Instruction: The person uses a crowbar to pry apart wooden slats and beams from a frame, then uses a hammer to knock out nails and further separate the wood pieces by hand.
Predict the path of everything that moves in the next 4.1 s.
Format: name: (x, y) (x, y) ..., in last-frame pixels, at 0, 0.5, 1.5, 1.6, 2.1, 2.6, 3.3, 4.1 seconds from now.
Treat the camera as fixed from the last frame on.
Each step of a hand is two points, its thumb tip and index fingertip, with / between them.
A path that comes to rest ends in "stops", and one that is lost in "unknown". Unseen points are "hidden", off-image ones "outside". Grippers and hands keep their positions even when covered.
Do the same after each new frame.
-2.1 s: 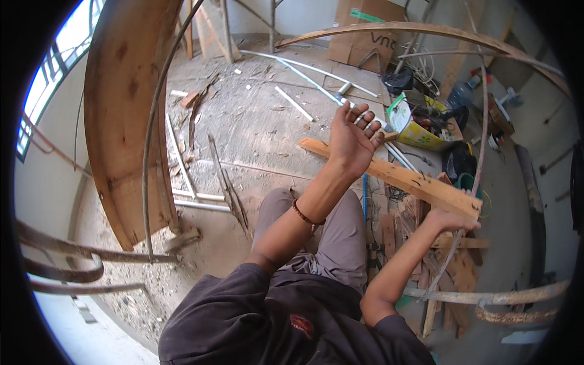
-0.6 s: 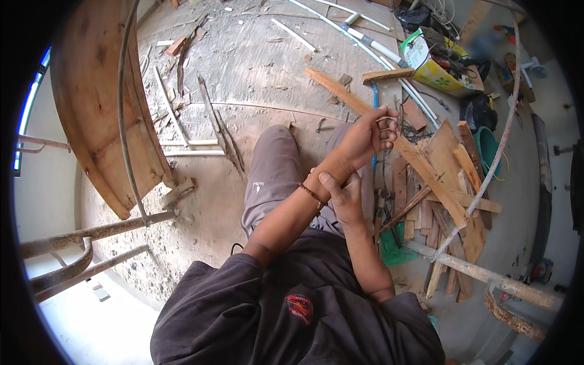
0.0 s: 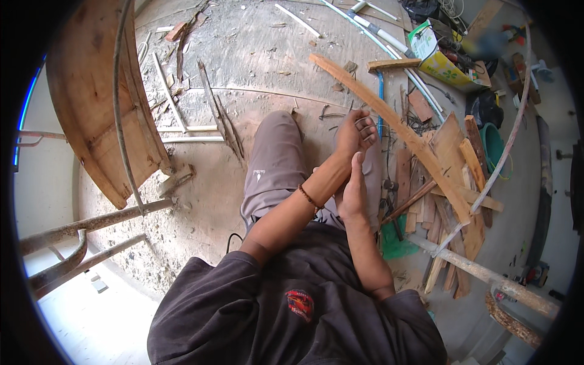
left hand: (359, 109)/(366, 114) (339, 102)/(352, 106) (353, 130)/(355, 132) (353, 130)/(355, 133) (358, 131)/(359, 135) (361, 134)/(361, 137) (362, 135)/(363, 139) (286, 119)/(289, 116)
right hand: (360, 155)/(333, 153) (336, 171)/(313, 153) (334, 175)/(325, 177) (335, 174)/(327, 176) (340, 174)/(333, 175) (343, 176)/(335, 178) (351, 182)/(341, 181) (399, 186)/(390, 175)

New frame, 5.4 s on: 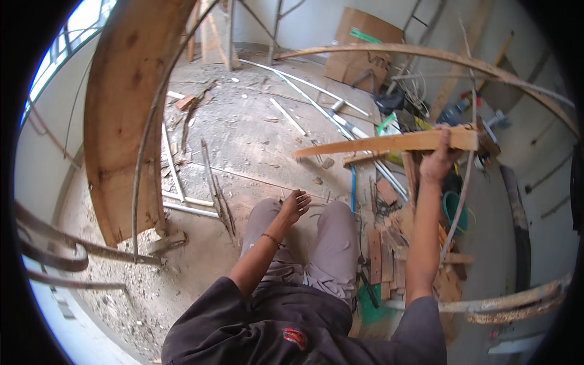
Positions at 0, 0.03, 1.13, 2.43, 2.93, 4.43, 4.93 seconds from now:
long wooden beam with nails: (388, 143) (392, 145) (280, 88) (277, 81) (293, 93) (292, 93) (288, 93)
short reddish wooden slat: (410, 175) (420, 177) (380, 236) (354, 150) (350, 148) (341, 149) (341, 149)
wooden-handled claw hammer: hidden hidden hidden (356, 281) (372, 249) (343, 168) (350, 159)
left hand: (298, 190)/(305, 192) (293, 188)/(301, 189) outside (301, 16)/(284, 11) (324, 23)/(306, 18) (304, 11)/(292, 6) (306, 14)/(298, 10)
right hand: (445, 130)/(457, 128) (455, 132)/(461, 130) (398, 187)/(382, 194) (346, 288)/(351, 287) (359, 261)/(359, 264) (350, 184)/(354, 181) (338, 164)/(342, 158)

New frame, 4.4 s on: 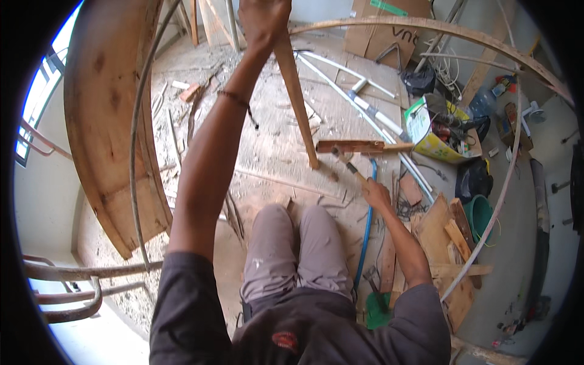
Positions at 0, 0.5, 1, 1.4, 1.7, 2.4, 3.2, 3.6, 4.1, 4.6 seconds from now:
long wooden beam with nails: (290, 78) (288, 75) (290, 78) (294, 78) (294, 77) (276, 78) (254, 88) (287, 106) (258, 108) (228, 154)
wooden-handled claw hammer: (353, 170) (355, 172) (401, 129) (349, 156) (415, 147) (377, 139) (372, 254) (375, 274) (374, 269) (371, 263)
left hand: outside outside outside outside outside outside (233, 11)/(203, 18) outside (225, 13)/(186, 21) (118, 148)/(108, 136)
right hand: (364, 183)/(369, 178) (346, 168)/(350, 160) (386, 160)/(383, 164) (354, 172)/(359, 169) (396, 171)/(393, 175) (375, 165)/(378, 164) (368, 262)/(374, 262) (371, 282)/(380, 280) (372, 279)/(375, 278) (358, 185)/(362, 176)

